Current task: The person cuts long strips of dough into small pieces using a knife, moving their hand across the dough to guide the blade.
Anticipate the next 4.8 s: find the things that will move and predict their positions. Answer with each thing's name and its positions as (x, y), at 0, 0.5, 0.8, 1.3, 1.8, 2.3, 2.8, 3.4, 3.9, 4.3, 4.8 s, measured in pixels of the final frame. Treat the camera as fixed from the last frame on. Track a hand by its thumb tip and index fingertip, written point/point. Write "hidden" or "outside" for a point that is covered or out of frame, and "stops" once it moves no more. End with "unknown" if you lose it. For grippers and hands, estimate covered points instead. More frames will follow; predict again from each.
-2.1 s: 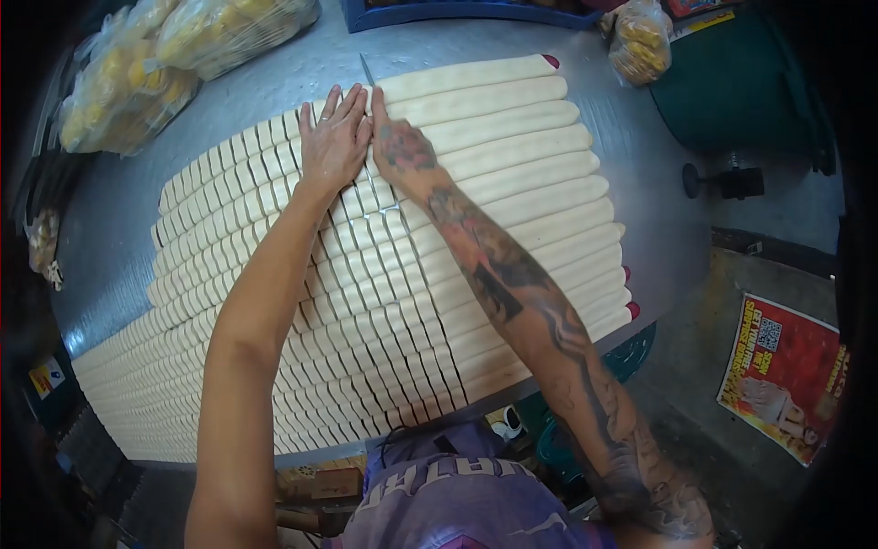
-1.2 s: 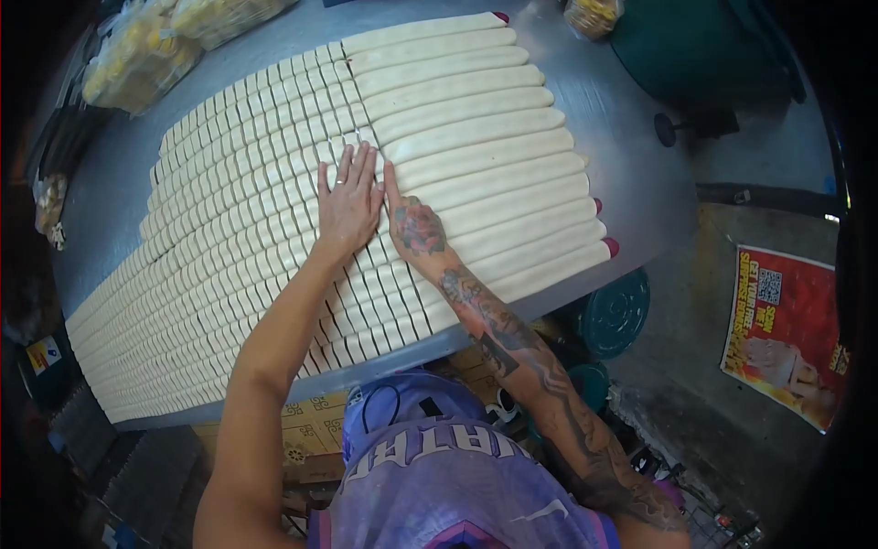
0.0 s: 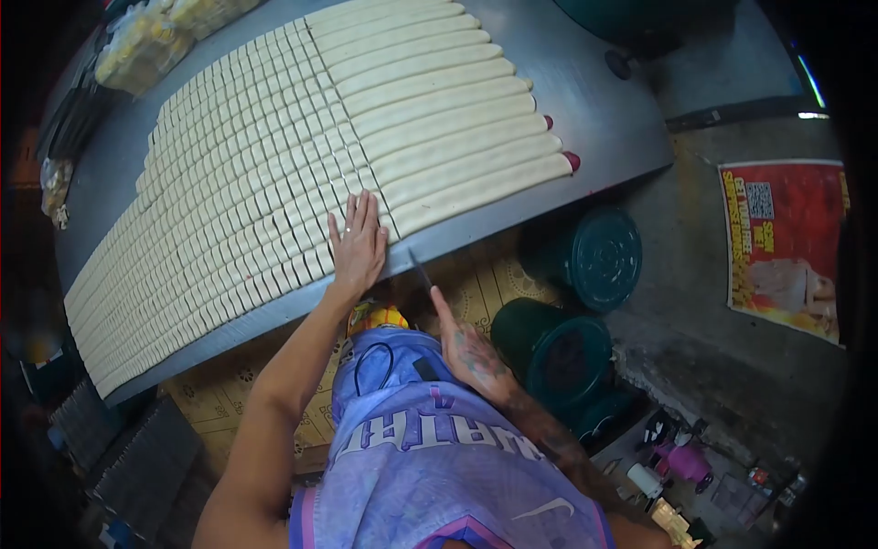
small kitchen knife: (424, 276) (344, 44) (313, 4) outside (327, 42) (346, 80) (376, 149) (431, 266) (383, 83) (326, 1) outside
left hand: (383, 229)/(370, 196) (308, 57)/(298, 43) (309, 28)/(300, 16) (306, 29)/(305, 16) (315, 49)/(310, 31) (342, 100)/(335, 75) (369, 153)/(359, 124) (399, 221)/(386, 187) (327, 112)/(316, 93) (318, 25)/(309, 12) (318, 25)/(318, 13)
right hand: (445, 339)/(434, 291) (361, 92)/(357, 54) (326, 45)/(323, 13) (307, 28)/(315, 3) (338, 83)/(334, 48) (356, 124)/(355, 82) (396, 207)/(392, 159) (442, 335)/(445, 289) (397, 134)/(400, 95) (341, 41)/(337, 9) (321, 27)/(326, 2)

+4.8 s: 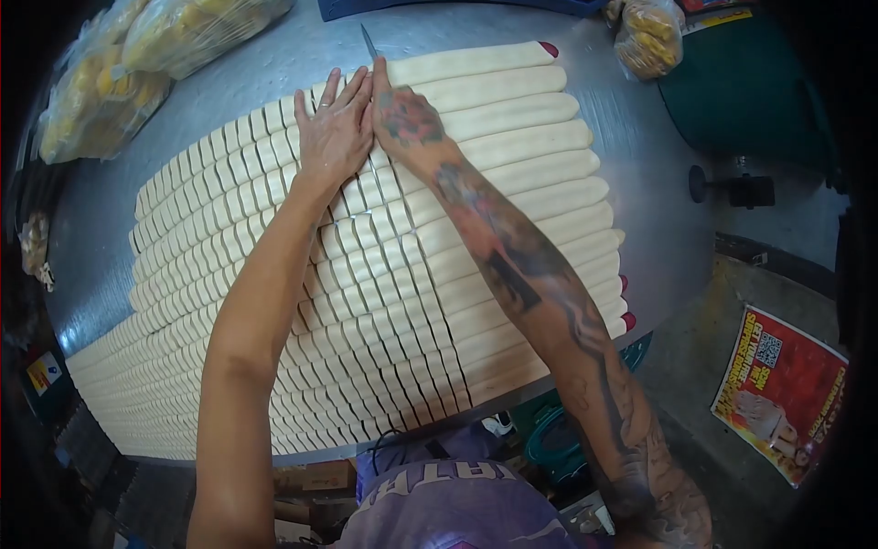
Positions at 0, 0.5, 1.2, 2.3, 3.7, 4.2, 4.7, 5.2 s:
small kitchen knife: (372, 48) (415, 164) (457, 300) (509, 423) (421, 122) (463, 248) (485, 333) (497, 382)
left hand: (372, 105)/(370, 75) (380, 140)/(367, 100) (439, 284)/(429, 244) (470, 396)/(463, 368) (388, 103)/(380, 70) (428, 207)/(419, 164) (460, 306)/(451, 269) (485, 389)/(480, 362)
right hand: (376, 108)/(386, 60) (434, 240)/(428, 186) (466, 357)/(470, 314) (513, 462)/(520, 438) (434, 189)/(437, 132) (474, 314)/(479, 262) (490, 381)/(498, 342) (494, 420)/(507, 397)

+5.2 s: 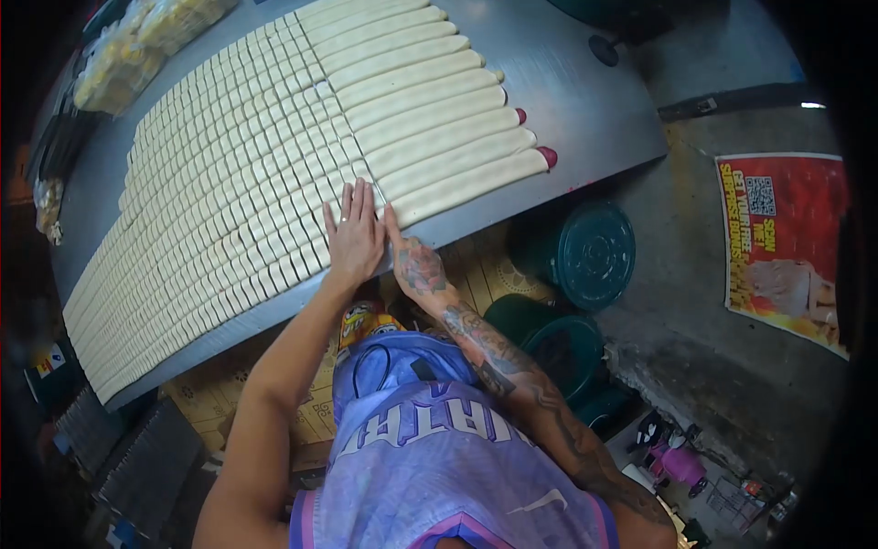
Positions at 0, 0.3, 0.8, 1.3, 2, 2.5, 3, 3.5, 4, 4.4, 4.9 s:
small kitchen knife: (383, 195) (419, 269) (335, 45) outside (323, 43) (347, 88) (377, 148) (411, 224) (380, 93) outside outside
left hand: (378, 213)/(365, 182) (381, 222)/(367, 189) (301, 65)/(292, 49) (297, 21)/(291, 8) (299, 32)/(291, 17) (328, 80)/(319, 58) (371, 168)/(362, 137) (396, 221)/(384, 187) (346, 131)/(334, 104) (307, 18)/(297, 4) (309, 17)/(305, 4)
right hand: (400, 257)/(397, 210) (444, 330)/(433, 284) (355, 91)/(352, 52) (316, 37)/(313, 8) (338, 83)/(330, 51) (365, 139)/(358, 94) (395, 206)/(390, 157) (432, 279)/(426, 236) (401, 151)/(401, 103) (332, 39)/(330, 9) (319, 30)/(322, 1)

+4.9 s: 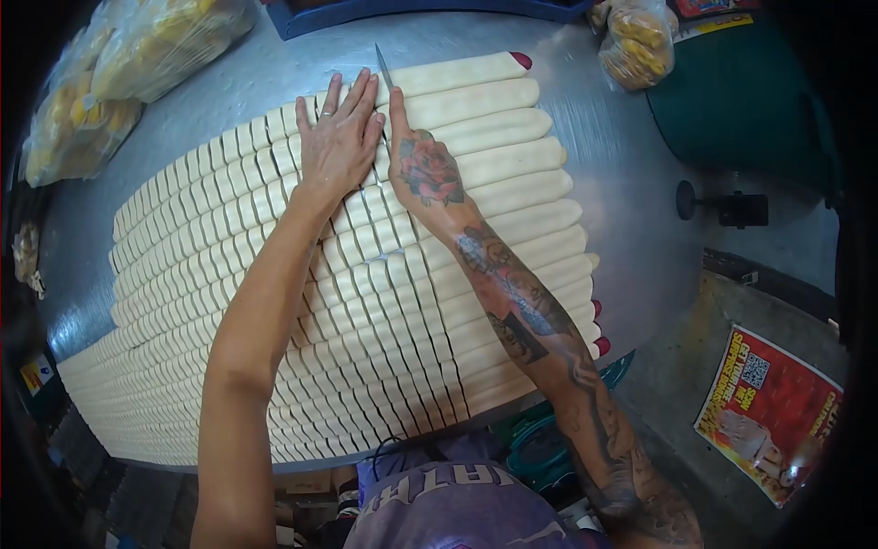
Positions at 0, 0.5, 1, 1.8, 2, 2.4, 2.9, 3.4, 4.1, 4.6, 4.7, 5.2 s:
small kitchen knife: (387, 74) (398, 117) (441, 249) (480, 391) (475, 387) (500, 446) (450, 167) (410, 73) (440, 170) (467, 268) (476, 297) (492, 376)
left hand: (379, 114)/(373, 79) (374, 117)/(371, 82) (415, 223)/(408, 181) (461, 371)/(457, 344) (467, 395)/(462, 371) (469, 414)/(467, 390) (403, 186)/(384, 147) (398, 104)/(387, 67) (407, 147)/(392, 105) (449, 269)/(442, 227) (459, 294)/(455, 256) (474, 360)/(473, 331)
right hand: (397, 159)/(407, 96) (409, 190)/(415, 130) (454, 319)/(455, 267) (481, 426)/(491, 397) (482, 423)/(485, 402) (507, 481)/(510, 457) (465, 254)/(473, 195) (425, 152)/(430, 92) (466, 238)/(453, 187) (475, 337)/(479, 287) (482, 353)/(493, 312) (494, 422)/(501, 386)

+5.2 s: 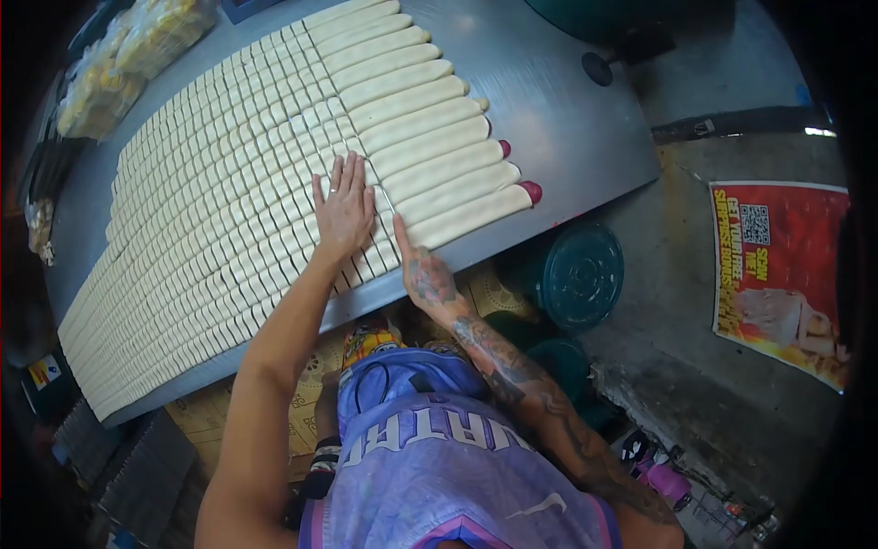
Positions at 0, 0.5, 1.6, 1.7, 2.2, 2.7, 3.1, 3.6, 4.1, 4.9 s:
small kitchen knife: (391, 205) (427, 286) (310, 9) (309, 9) (309, 15) (342, 73) (369, 125) (413, 216) (450, 292) (327, 8)
left hand: (369, 189)/(360, 157) (397, 253)/(385, 219) (304, 31)/(293, 16) (306, 29)/(298, 13) (306, 32)/(303, 17) (330, 75)/(322, 54) (355, 121)/(346, 92) (379, 183)/(370, 152) (410, 244)/(397, 209) (315, 27)/(306, 15)
right hand: (411, 267)/(406, 218) (451, 349)/(444, 307) (327, 50)/(321, 17) (324, 50)/(324, 16) (322, 54)/(324, 22) (359, 124)/(354, 79) (389, 181)/(384, 131) (431, 273)/(424, 224) (477, 351)/(467, 312) (345, 48)/(339, 18)

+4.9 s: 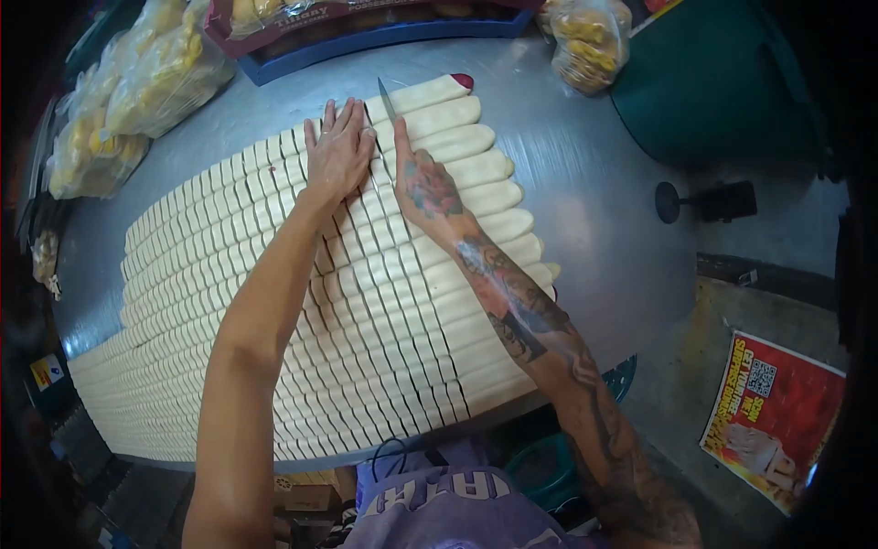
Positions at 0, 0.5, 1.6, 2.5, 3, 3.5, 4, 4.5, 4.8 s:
small kitchen knife: (390, 106) (374, 87) (436, 259) (479, 395) (510, 398) (415, 116) (392, 89) (419, 162) (433, 200)
left hand: (370, 130)/(357, 102) (374, 131)/(369, 102) (423, 272)/(415, 236) (470, 407)/(466, 381) (457, 389)/(448, 360) (386, 134)/(372, 105) (389, 128)/(382, 98) (388, 132)/(380, 103) (417, 199)/(409, 159)
right hand: (410, 176)/(405, 126) (383, 148)/(390, 102) (451, 322)/(455, 275) (486, 436)/(490, 409) (512, 444)/(524, 412) (436, 191)/(435, 136) (405, 154)/(412, 107) (436, 237)/(437, 180) (448, 268)/(450, 212)

